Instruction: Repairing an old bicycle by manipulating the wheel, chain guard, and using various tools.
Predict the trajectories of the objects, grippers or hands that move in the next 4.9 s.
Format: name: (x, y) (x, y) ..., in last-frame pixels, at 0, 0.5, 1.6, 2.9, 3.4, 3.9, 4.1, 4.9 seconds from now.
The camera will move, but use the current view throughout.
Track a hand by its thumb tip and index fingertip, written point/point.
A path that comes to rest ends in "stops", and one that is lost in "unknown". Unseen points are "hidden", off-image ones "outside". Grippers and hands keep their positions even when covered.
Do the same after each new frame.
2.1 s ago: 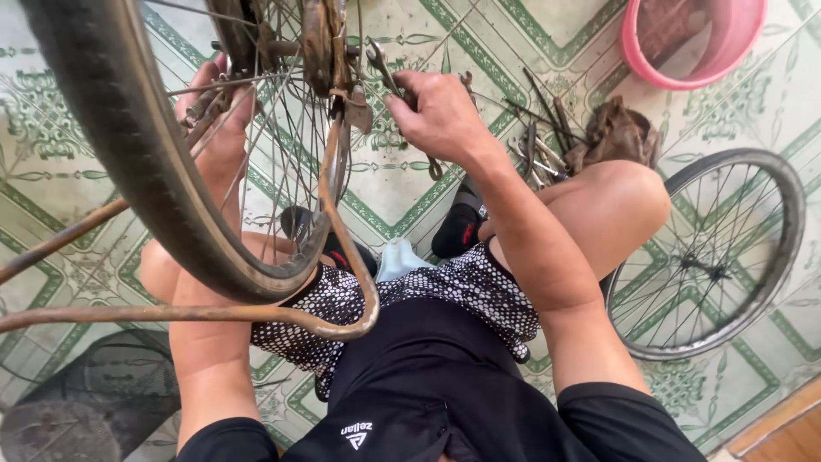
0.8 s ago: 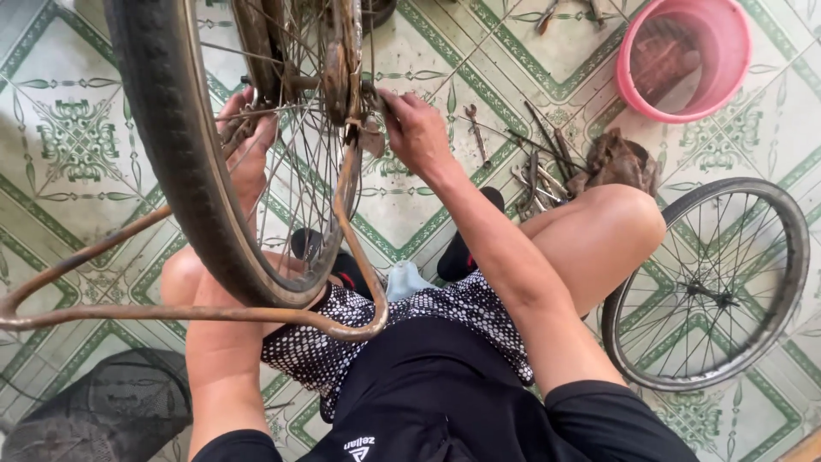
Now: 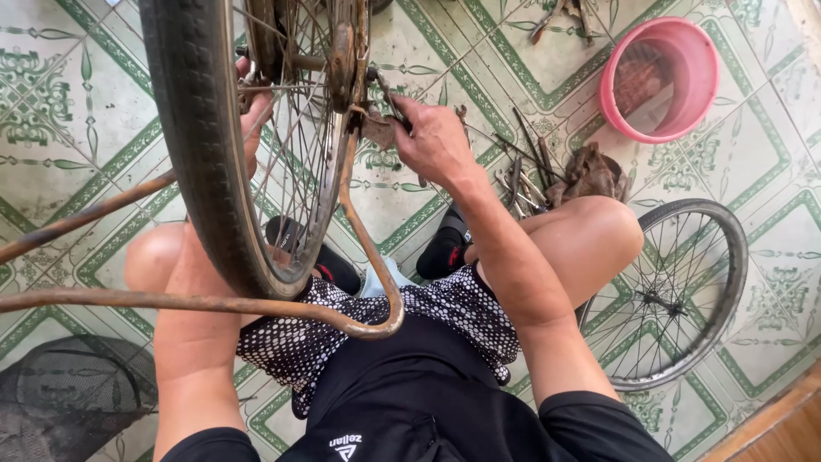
dark open-ended wrench: (399, 115) (391, 102) (402, 117) (404, 102) (393, 95) (385, 80) (390, 89) (398, 111)
left hand: (271, 94)/(245, 65) (272, 99)/(246, 66) (270, 96)/(253, 71) (255, 98)/(229, 69) (243, 96)/(219, 68) (273, 86)/(254, 63) (276, 93)/(257, 63) (279, 87)/(253, 61)
right hand: (394, 122)/(388, 96) (389, 114)/(385, 86) (387, 120)/(389, 96) (398, 103)/(395, 86) (373, 106)/(382, 84) (385, 88)/(385, 60) (390, 91)/(388, 72) (384, 113)/(388, 81)

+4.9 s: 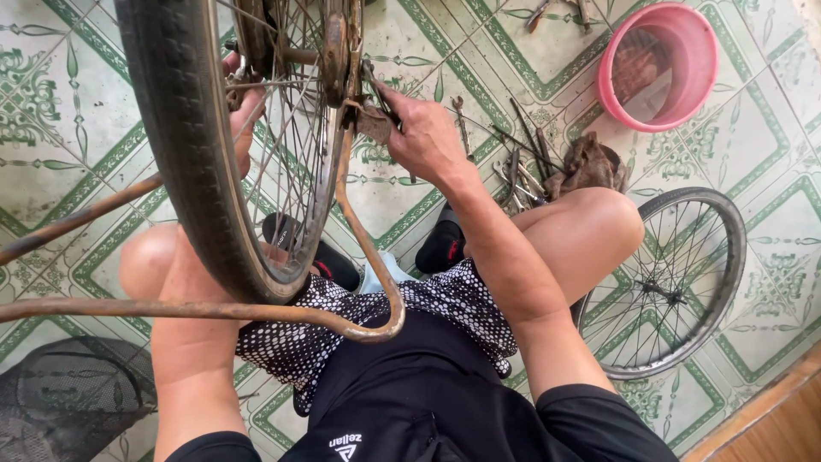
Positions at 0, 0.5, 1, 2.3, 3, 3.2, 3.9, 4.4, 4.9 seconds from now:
dark open-ended wrench: (387, 110) (374, 90) (391, 107) (390, 117) (371, 87) (399, 115) (384, 111) (374, 89) (395, 113)
left hand: (263, 88)/(234, 61) (255, 91)/(230, 62) (249, 99)/(231, 73) (258, 97)/(226, 67) (262, 100)/(232, 72) (257, 92)/(233, 63) (260, 98)/(233, 66) (260, 94)/(243, 65) (265, 77)/(246, 51)
right hand: (373, 113)/(376, 79) (375, 97)/(374, 68) (389, 107)/(388, 83) (383, 118)/(379, 102) (377, 96)/(371, 61) (392, 117)/(390, 91) (365, 119)/(377, 94) (379, 103)/(378, 67) (394, 121)/(392, 96)

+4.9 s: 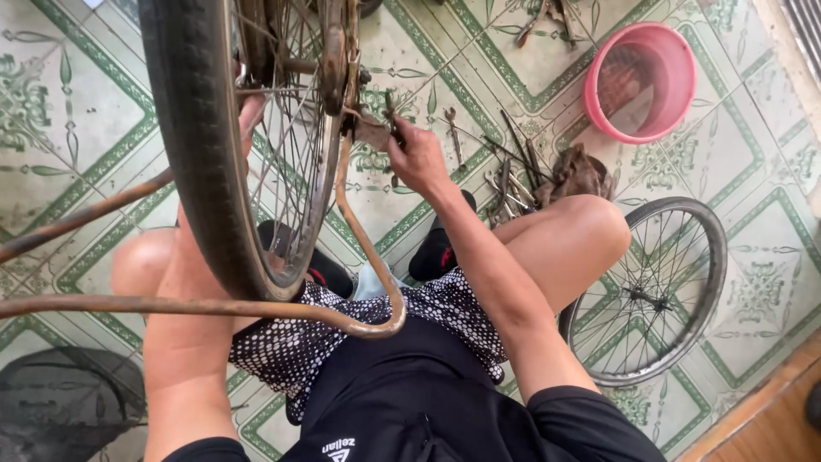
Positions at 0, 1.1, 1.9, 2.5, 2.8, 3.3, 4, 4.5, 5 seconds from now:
dark open-ended wrench: (394, 130) (396, 127) (395, 145) (385, 125) (383, 110) (390, 144) (377, 135) (377, 103) (391, 135)
left hand: (270, 95)/(251, 70) (279, 113)/(281, 100) (239, 100)/(250, 113) (242, 91)/(256, 77) (249, 94)/(259, 103) (241, 86)/(251, 97) (235, 88)/(251, 86) (242, 94)/(254, 107) (233, 99)/(241, 110)
right hand: (393, 137)/(391, 114) (392, 127)/(384, 93) (374, 143)/(384, 125) (364, 139)/(380, 130) (377, 125)/(377, 89) (390, 140)/(386, 125) (371, 144)/(367, 116) (371, 126)/(373, 87) (386, 141)/(385, 111)

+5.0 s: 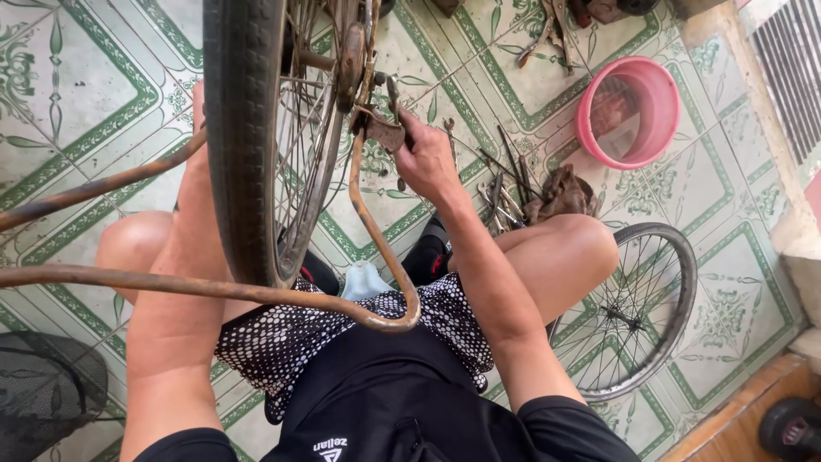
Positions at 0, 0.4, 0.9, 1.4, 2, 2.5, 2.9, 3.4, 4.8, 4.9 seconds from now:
dark open-ended wrench: (399, 126) (386, 114) (387, 101) (398, 121) (390, 115) (392, 96) (383, 109) (392, 95) (401, 117) (395, 118)
left hand: (247, 69)/(254, 82) (253, 68)/(259, 70) (278, 95)/(258, 63) (246, 53)/(249, 57) (257, 63)/(266, 61) (281, 76)/(276, 51) (268, 61)/(275, 68) (253, 81)/(257, 83) (188, 105)/(176, 93) (224, 90)/(209, 77)
right hand: (394, 131)/(396, 102) (388, 133)/(387, 100) (392, 103)/(392, 70) (394, 128)/(392, 104) (389, 132)/(386, 98) (389, 97)/(383, 69) (387, 121)/(383, 98) (376, 106)/(383, 81) (391, 115)/(391, 99) (380, 121)/(383, 102)

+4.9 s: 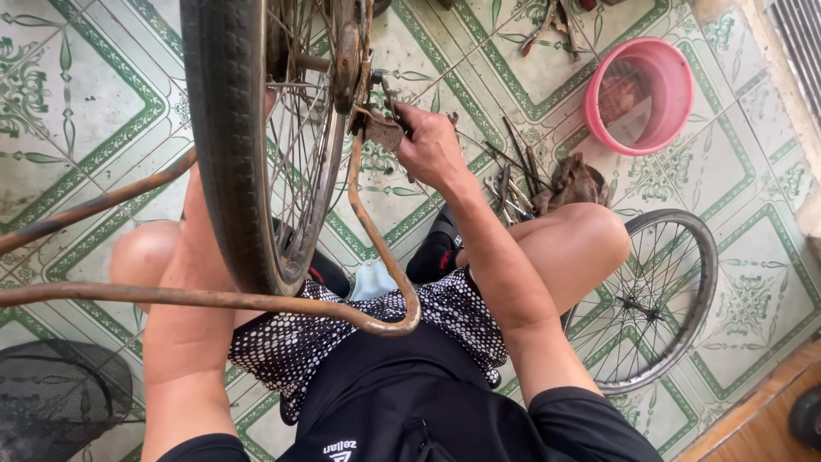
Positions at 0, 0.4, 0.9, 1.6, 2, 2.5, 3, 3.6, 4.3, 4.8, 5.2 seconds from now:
dark open-ended wrench: (398, 118) (399, 117) (378, 98) (409, 137) (402, 136) (390, 105) (408, 140) (398, 132) (389, 101) (407, 138) (410, 131)
left hand: (224, 101)/(209, 89) (250, 96)/(229, 78) (266, 108)/(241, 76) (258, 130)/(246, 96) (268, 110)/(248, 80) (277, 108)/(257, 81) (273, 111)/(247, 82) (259, 115)/(238, 82) (271, 107)/(252, 78) (252, 95)/(254, 87) (253, 106)/(252, 97)
right hand: (382, 122)/(385, 102) (379, 127)/(389, 108) (384, 100)/(384, 77) (400, 134)/(400, 119) (381, 140)/(392, 112) (391, 124)/(393, 91) (401, 144)/(400, 127) (387, 140)/(388, 117) (384, 113)/(383, 81) (393, 136)/(393, 125) (389, 136)/(388, 128)

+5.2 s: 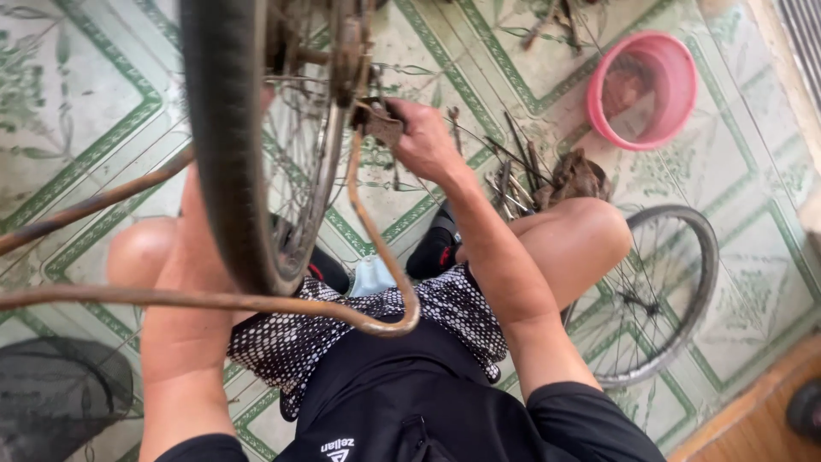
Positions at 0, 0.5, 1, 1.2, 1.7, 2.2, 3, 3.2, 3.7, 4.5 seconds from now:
dark open-ended wrench: (389, 115) (367, 106) (386, 133) (385, 123) (375, 119) (362, 73) (381, 118) (375, 114) (369, 95) (380, 106)
left hand: (228, 96)/(227, 87) (253, 86)/(228, 56) (242, 107)/(223, 71) (217, 109)/(204, 71) (213, 65)/(223, 73) (220, 66)/(232, 79) (227, 72)/(237, 82) (234, 77)/(242, 88) (236, 91)/(234, 79) (235, 97)/(216, 59)
right hand: (367, 121)/(366, 113) (366, 110)/(359, 100) (381, 132)/(374, 119) (379, 117)/(373, 105) (361, 118)/(360, 107) (349, 96)/(361, 51) (368, 120)/(368, 93) (362, 124)/(364, 96) (358, 113)/(371, 63) (365, 112)/(369, 84)

